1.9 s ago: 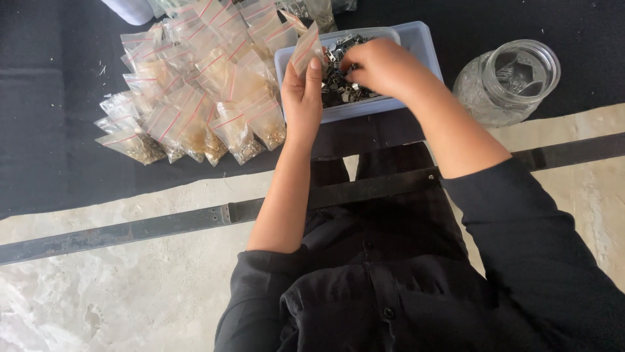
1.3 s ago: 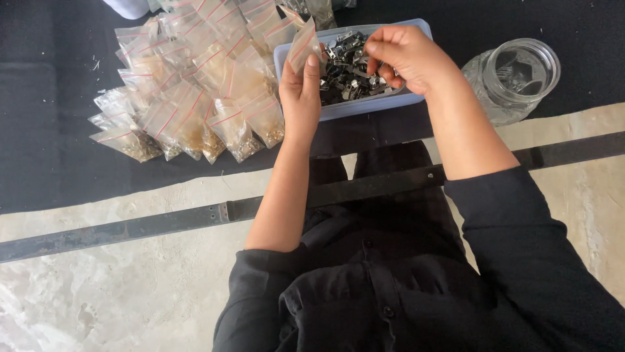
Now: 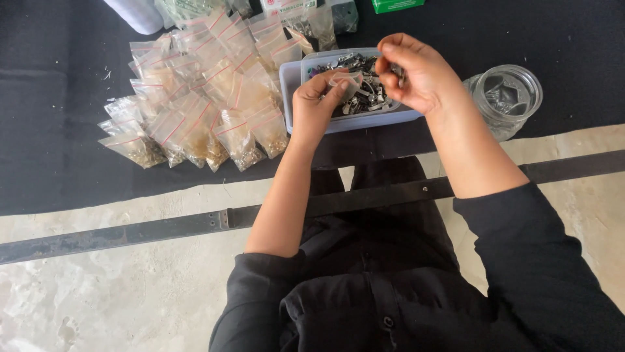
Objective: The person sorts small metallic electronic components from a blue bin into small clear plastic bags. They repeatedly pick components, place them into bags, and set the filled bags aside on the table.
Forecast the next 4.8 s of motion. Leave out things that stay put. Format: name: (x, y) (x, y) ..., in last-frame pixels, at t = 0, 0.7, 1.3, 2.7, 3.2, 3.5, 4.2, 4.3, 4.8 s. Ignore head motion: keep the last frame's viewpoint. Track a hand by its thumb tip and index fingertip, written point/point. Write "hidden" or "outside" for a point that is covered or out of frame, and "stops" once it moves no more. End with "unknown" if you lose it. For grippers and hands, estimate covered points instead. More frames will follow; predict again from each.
small clear zip bag with red stripe: (344, 86) (351, 92) (359, 86) (358, 82) (357, 82) (360, 79) (356, 83) stops
bunch of small metal components: (395, 71) hidden hidden (367, 61) (359, 61) (356, 62) (355, 61) (355, 62) hidden
left hand: (345, 84)/(347, 77) (349, 90)/(355, 77) (344, 81)/(347, 88) (344, 77)/(346, 92) (346, 74)/(345, 91) (346, 73)/(354, 79) (344, 73)/(353, 78) (344, 73)/(352, 79) (341, 65)/(352, 61)
right hand: (381, 51)/(383, 50) (374, 97)/(371, 115) (375, 81)/(358, 75) (374, 65)/(352, 68) (366, 66)/(344, 56) (370, 55)/(355, 49) (365, 61)/(357, 48) (365, 65)/(356, 52) (368, 78)/(363, 79)

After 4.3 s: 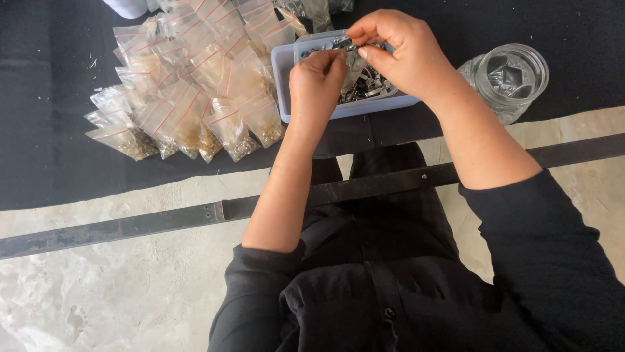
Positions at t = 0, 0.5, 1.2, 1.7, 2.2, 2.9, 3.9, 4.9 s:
small clear zip bag with red stripe: (353, 68) (349, 71) (348, 62) (330, 52) (304, 44) (306, 52) stops
left hand: (341, 57)/(348, 63) (336, 50)/(348, 45) (357, 87)/(359, 72) (332, 64)/(327, 44) (315, 60)/(320, 66) (313, 68)/(315, 63) (310, 66)/(313, 73) (310, 71)/(310, 61)
right hand: (362, 49)/(352, 35) (365, 63)/(361, 64) (368, 45)/(359, 35) (364, 57)/(357, 46) (344, 91)/(345, 88) (339, 89)/(344, 87) (340, 88)/(341, 86) (333, 93)/(344, 91)

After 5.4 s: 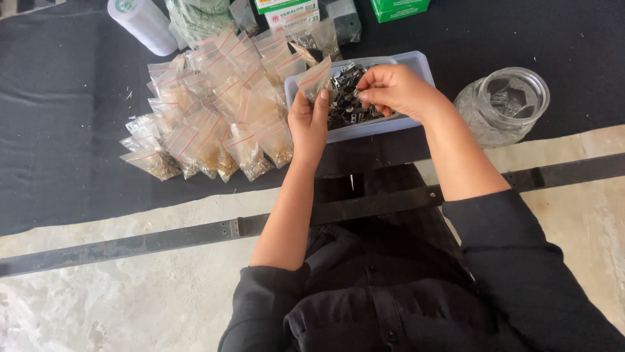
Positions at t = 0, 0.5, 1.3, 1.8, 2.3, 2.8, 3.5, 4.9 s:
left hand: (323, 93)/(323, 100) (323, 94)/(323, 99) (321, 93)/(323, 95) (321, 94)/(323, 97) (321, 94)/(319, 106) (322, 94)/(322, 106) (321, 94)/(312, 114) (327, 91)/(315, 112)
right hand: (360, 95)/(359, 94) (372, 73)/(369, 74) (353, 81)/(353, 83) (360, 71)/(358, 77) (361, 95)/(353, 98) (366, 100)/(355, 102) (363, 96)/(359, 104) (365, 64)/(364, 72)

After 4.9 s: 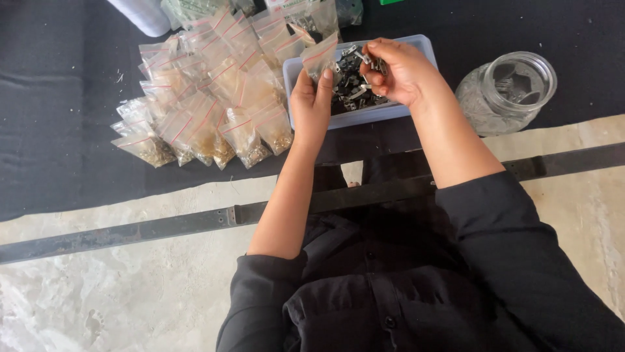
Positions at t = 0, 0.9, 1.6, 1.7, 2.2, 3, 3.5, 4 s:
small clear zip bag with red stripe: (319, 58) (350, 78) (347, 86) (350, 89) (342, 94) (351, 85) (346, 84) (345, 83)
bunch of small metal components: (374, 64) (381, 78) hidden hidden hidden (368, 45) (357, 61) (358, 58)
left hand: (327, 73)/(315, 95) (344, 76)/(354, 67) (355, 83)/(355, 69) (352, 83)/(355, 67) (347, 86)/(348, 84) (340, 73)/(346, 78) (335, 69)/(345, 71) (333, 69)/(345, 72)
right hand: (367, 45)/(366, 53) (368, 57)/(367, 54) (362, 92)/(350, 84) (362, 93)/(348, 88) (360, 106)/(353, 106) (369, 57)/(350, 27) (363, 65)/(343, 68) (357, 62)/(344, 67)

